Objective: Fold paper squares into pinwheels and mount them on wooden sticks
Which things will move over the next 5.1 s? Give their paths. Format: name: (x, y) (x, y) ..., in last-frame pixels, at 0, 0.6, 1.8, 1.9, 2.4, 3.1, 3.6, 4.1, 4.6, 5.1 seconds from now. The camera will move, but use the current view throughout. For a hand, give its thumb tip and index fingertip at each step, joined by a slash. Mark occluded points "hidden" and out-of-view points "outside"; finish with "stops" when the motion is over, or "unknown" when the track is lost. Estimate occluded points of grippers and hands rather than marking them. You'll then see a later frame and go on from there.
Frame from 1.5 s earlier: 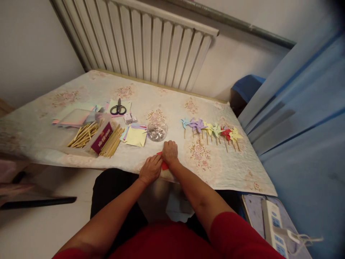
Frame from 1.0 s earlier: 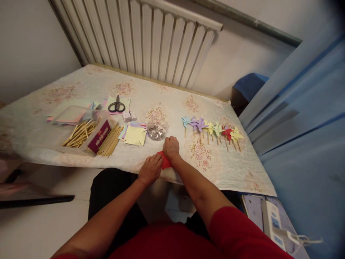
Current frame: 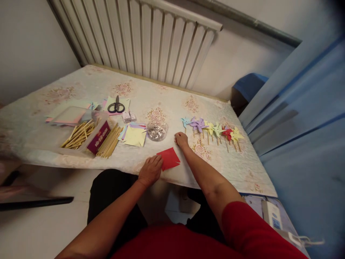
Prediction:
left hand: (160, 167)/(164, 160) (160, 166)/(164, 160) (172, 162)/(172, 152) (171, 163)/(171, 152) (168, 165)/(168, 154) (167, 165)/(167, 154) (168, 165)/(168, 154) (168, 165)/(168, 154) (168, 166)/(167, 154) (165, 149)/(162, 149)
right hand: (177, 134)/(174, 137) (165, 174)/(168, 160) (168, 179)/(172, 163) (168, 179)/(172, 163) (169, 176)/(172, 161) (164, 165)/(166, 152) (172, 160)/(173, 150) (178, 160)/(179, 155) stops

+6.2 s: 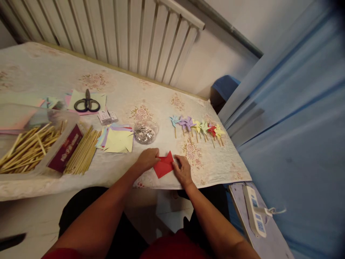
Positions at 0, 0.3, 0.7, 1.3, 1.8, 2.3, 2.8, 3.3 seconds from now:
red paper square (pinwheel): (164, 165) (164, 161) (166, 157) (166, 151) stops
left hand: (157, 158)/(156, 158) (163, 154)/(160, 154) (161, 145)/(161, 149) (166, 151)/(170, 146) (162, 149)/(163, 145) (163, 151)/(164, 147) (165, 152)/(166, 151) (167, 153)/(167, 154)
right hand: (173, 162)/(174, 157) (172, 160)/(171, 156) (174, 157)/(174, 155) (175, 151)/(175, 151) (173, 163)/(170, 156) (168, 162)/(165, 155) (168, 156)/(166, 156) (170, 153)/(170, 157)

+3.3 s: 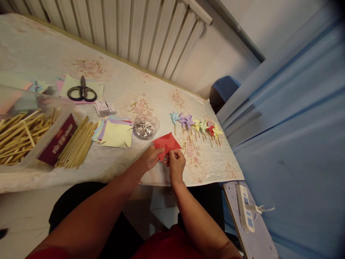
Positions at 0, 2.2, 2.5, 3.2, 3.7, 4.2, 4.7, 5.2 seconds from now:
red paper square (pinwheel): (167, 145) (170, 155) (171, 154) (166, 148) (165, 148) (165, 147) stops
right hand: (171, 150)/(170, 154) (167, 152)/(167, 149) (167, 151)/(168, 149) (168, 146)/(169, 143) (167, 146)/(167, 144) (180, 157)/(180, 154) (169, 157)/(167, 155) (170, 152)/(168, 155)

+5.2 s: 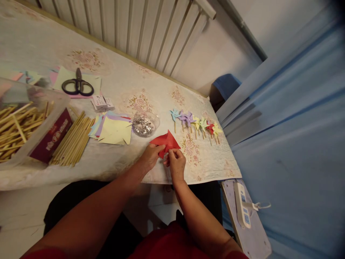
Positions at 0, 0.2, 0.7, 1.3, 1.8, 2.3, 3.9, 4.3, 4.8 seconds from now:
red paper square (pinwheel): (167, 143) (167, 144) (167, 144) (167, 144) (167, 144) (167, 144) (172, 151) (173, 145) (169, 145)
right hand: (170, 150)/(168, 153) (169, 149)/(168, 153) (169, 149)/(168, 153) (170, 149)/(168, 152) (169, 149)/(168, 153) (169, 149)/(168, 153) (172, 151)/(172, 148) (174, 144)/(175, 141) (169, 145)/(171, 142)

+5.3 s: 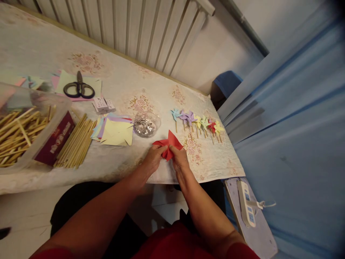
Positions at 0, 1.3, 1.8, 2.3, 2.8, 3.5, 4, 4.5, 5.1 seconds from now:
right hand: (169, 145)/(171, 143) (172, 151)/(171, 154) (172, 150)/(171, 153) (172, 150)/(172, 153) (172, 150)/(172, 153) (172, 151)/(173, 155) (172, 150)/(173, 155) (171, 149)/(171, 154) (191, 139)/(181, 147)

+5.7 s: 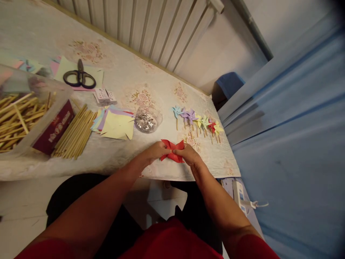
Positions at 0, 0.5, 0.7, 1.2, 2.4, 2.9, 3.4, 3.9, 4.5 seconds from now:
red paper square (pinwheel): (172, 150) (174, 145) (176, 141) (169, 142) stops
right hand: (173, 151)/(175, 152) (175, 145)/(176, 144) (176, 142)/(176, 139) (170, 142)/(171, 141) (173, 152)/(173, 148) (172, 147)/(171, 149) (172, 144)/(172, 149) stops

